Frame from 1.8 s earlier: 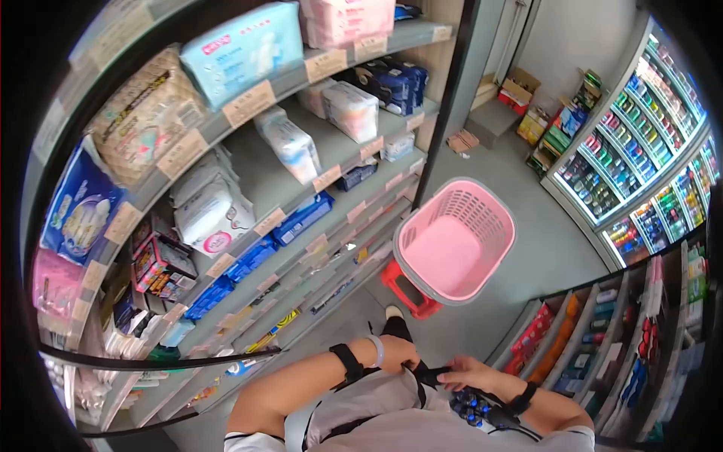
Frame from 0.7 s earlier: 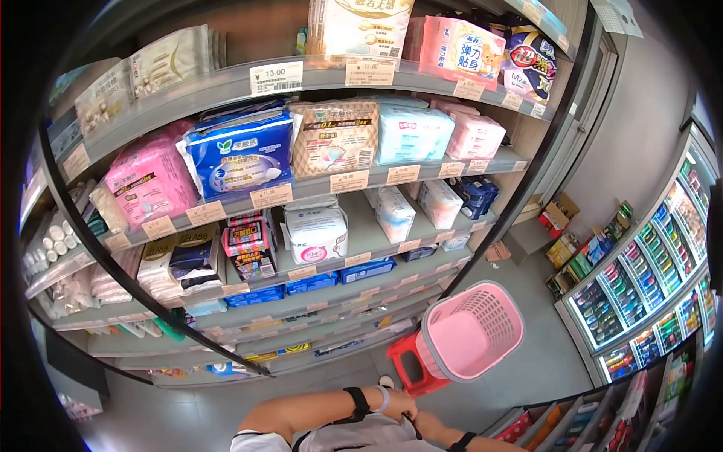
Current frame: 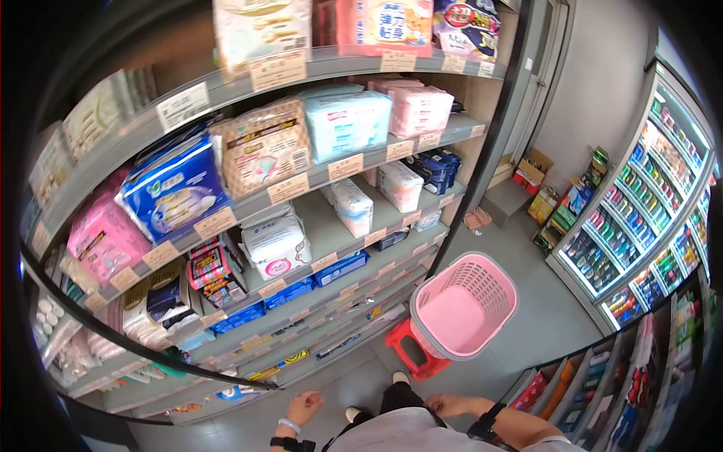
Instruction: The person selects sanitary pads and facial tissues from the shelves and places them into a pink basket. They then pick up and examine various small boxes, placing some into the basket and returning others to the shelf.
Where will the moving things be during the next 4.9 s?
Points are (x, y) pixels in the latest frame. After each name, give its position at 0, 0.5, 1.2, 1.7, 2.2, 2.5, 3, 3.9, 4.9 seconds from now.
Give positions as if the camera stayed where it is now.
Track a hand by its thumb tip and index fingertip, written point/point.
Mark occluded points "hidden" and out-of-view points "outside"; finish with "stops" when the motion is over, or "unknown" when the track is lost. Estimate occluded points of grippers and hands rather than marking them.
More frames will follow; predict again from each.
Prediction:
white and blue tissue pack: hidden hidden hidden hidden hidden hidden hidden (413, 274) (436, 328)
left hand: (322, 402)/(319, 394) (338, 384)/(336, 378) (367, 385)/(369, 377) (374, 386)/(375, 377) (373, 388)/(375, 378) (376, 384)/(377, 374) (381, 392)/(377, 383) (401, 342)/(395, 338) (462, 290)/(454, 289)
right hand: (434, 418)/(424, 407) (433, 293)/(432, 293) (429, 241)/(427, 244) (422, 243)/(424, 246) (426, 235)/(422, 237) (424, 233)/(421, 234) (429, 241)/(426, 238) (437, 248)/(443, 248) (470, 307)/(462, 305)

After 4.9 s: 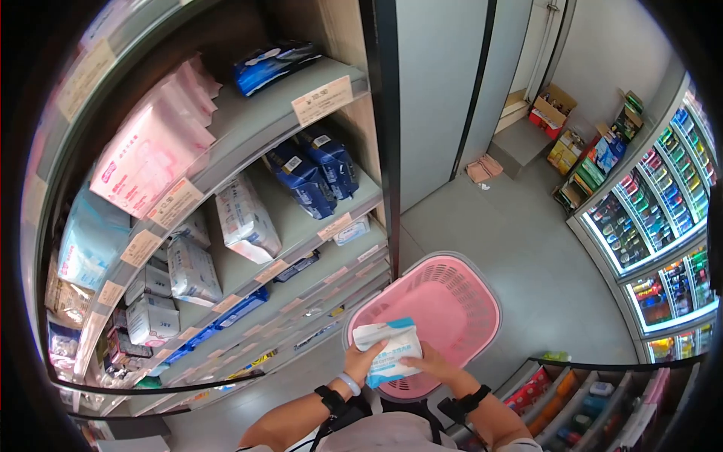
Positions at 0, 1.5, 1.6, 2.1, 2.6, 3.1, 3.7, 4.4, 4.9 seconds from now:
white and blue tissue pack: (386, 350) (444, 297) stops
white and pink tissue pack: hidden hidden hidden hidden hidden (332, 298) (354, 332) (347, 344) (379, 348)
left hand: (385, 343)/(383, 334) (327, 363)/(328, 360) (326, 365)/(327, 362) (294, 399)/(297, 396) (288, 409)/(291, 405) (292, 388)/(295, 385) (321, 343)/(334, 337) (331, 346)/(332, 333) (346, 357)/(340, 339)
right hand: (404, 360)/(400, 347) (405, 291)/(412, 275) (377, 292)/(380, 281) (322, 276)/(327, 267) (330, 278)/(335, 269) (339, 283)/(343, 278) (364, 344)/(365, 336) (355, 365)/(360, 352) (381, 355)/(385, 338)

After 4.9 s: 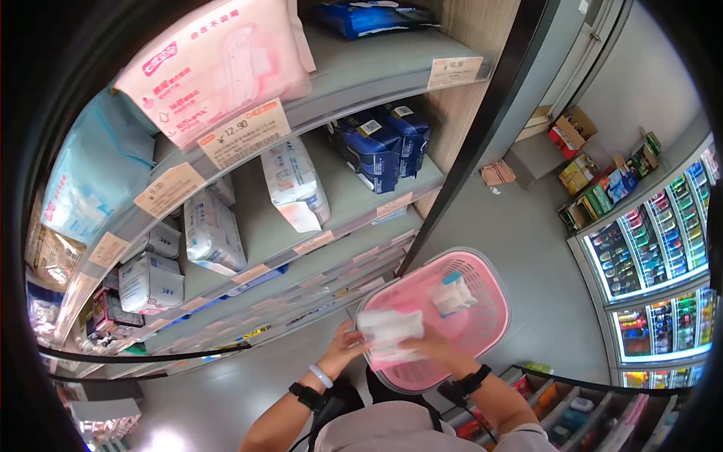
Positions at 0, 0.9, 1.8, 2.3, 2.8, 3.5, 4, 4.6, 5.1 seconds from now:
white and pink tissue pack: (391, 336) (426, 301) stops
small white and yellow box: hidden hidden hidden hidden (296, 326) (406, 313) (404, 314) stops
left hand: (366, 344)/(358, 324) (312, 363)/(311, 358) (283, 367)/(287, 361) (211, 374)/(216, 370) (219, 362)/(224, 359) (258, 365)/(261, 362) (262, 366)/(266, 364) (216, 371)/(221, 367) (185, 380)/(190, 377)
right hand: (402, 345)/(404, 326) (437, 305)/(450, 287) (365, 312)/(375, 291) (268, 300)/(275, 283) (289, 336)/(301, 332) (406, 322)/(418, 314) (404, 319)/(417, 311) (257, 342)/(262, 326) (219, 326)/(223, 316)

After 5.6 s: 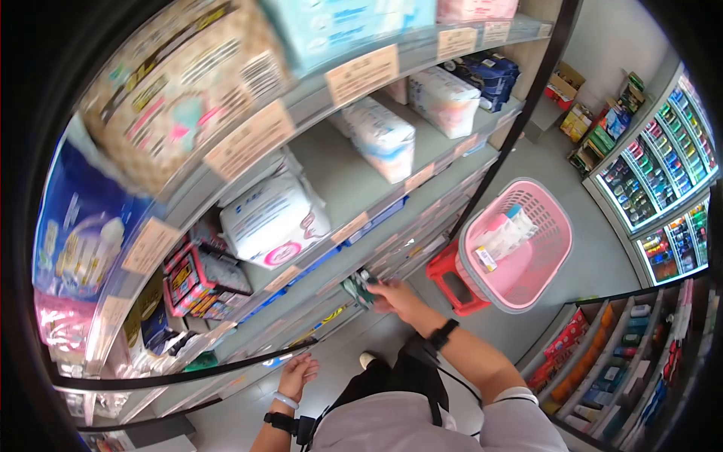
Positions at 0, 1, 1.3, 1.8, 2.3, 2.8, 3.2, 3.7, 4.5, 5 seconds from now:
small dark green box: (360, 288) (471, 264) (475, 262) stops
small yellow box: hidden hidden hidden hidden hidden hidden hidden (290, 355) (263, 411) (270, 412)
left hand: (307, 360)/(310, 355) (354, 338)/(353, 338) (354, 334)/(353, 333) (309, 352)/(310, 348) (256, 389)/(259, 385) (274, 346)/(266, 330) (275, 341)/(272, 328) (284, 366)/(281, 350) (260, 419)/(255, 407) (266, 422)/(263, 412)
right hand: (370, 287)/(371, 290) (476, 271)/(482, 263) (480, 253)/(488, 249) (377, 310)/(379, 297) (281, 331)/(282, 309) (286, 316)/(285, 291) (286, 320)/(290, 295) (295, 354)/(297, 338) (274, 317)/(272, 300) (275, 310)/(276, 292)

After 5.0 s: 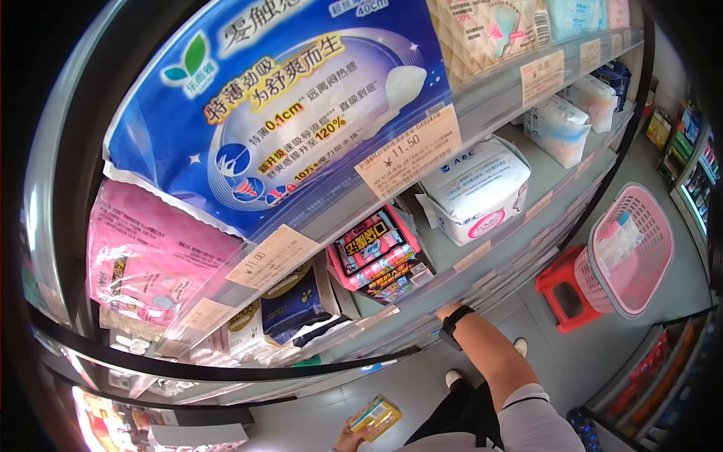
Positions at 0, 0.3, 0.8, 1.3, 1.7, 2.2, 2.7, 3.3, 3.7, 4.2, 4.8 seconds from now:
small yellow box: (375, 418) (379, 416) (392, 402) (433, 383) (513, 346) (527, 336) (563, 297) (639, 252) (626, 276) stops
small yellow box: hidden hidden (419, 330) (538, 349) (633, 280) (615, 282) (616, 289) stops
left hand: (369, 428)/(365, 417) (375, 425)/(371, 413) (384, 410)/(380, 395) (423, 391)/(420, 373) (506, 353)/(498, 336) (528, 343)/(514, 329) (567, 304)/(549, 288) (596, 282)/(579, 263) (527, 321)/(517, 320) (496, 354)/(491, 349) (375, 415)/(376, 408)
right hand: (414, 305)/(416, 286) (424, 311)/(428, 292) (416, 331)/(423, 306) (541, 355)/(558, 328) (638, 279)/(644, 262) (622, 280)/(619, 263) (623, 265)/(623, 259) (646, 264)/(639, 242) (637, 280)/(629, 265) (622, 256)/(620, 239) (419, 331)/(419, 317)

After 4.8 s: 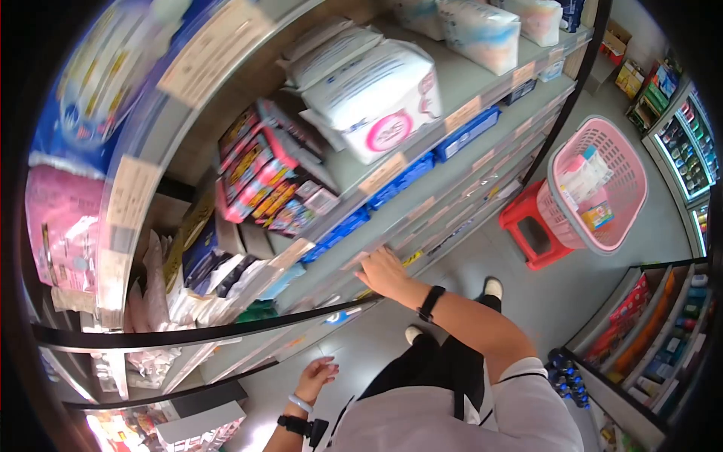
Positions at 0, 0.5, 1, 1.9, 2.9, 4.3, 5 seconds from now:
small yellow box: hidden hidden hidden hidden (489, 280) (616, 202) (625, 195)
left hand: (333, 367)/(334, 360) (301, 397)/(304, 391) (298, 399)/(303, 393) (313, 389)/(319, 382) (357, 345)/(360, 338) (475, 277)/(467, 275) (400, 333)/(400, 325)

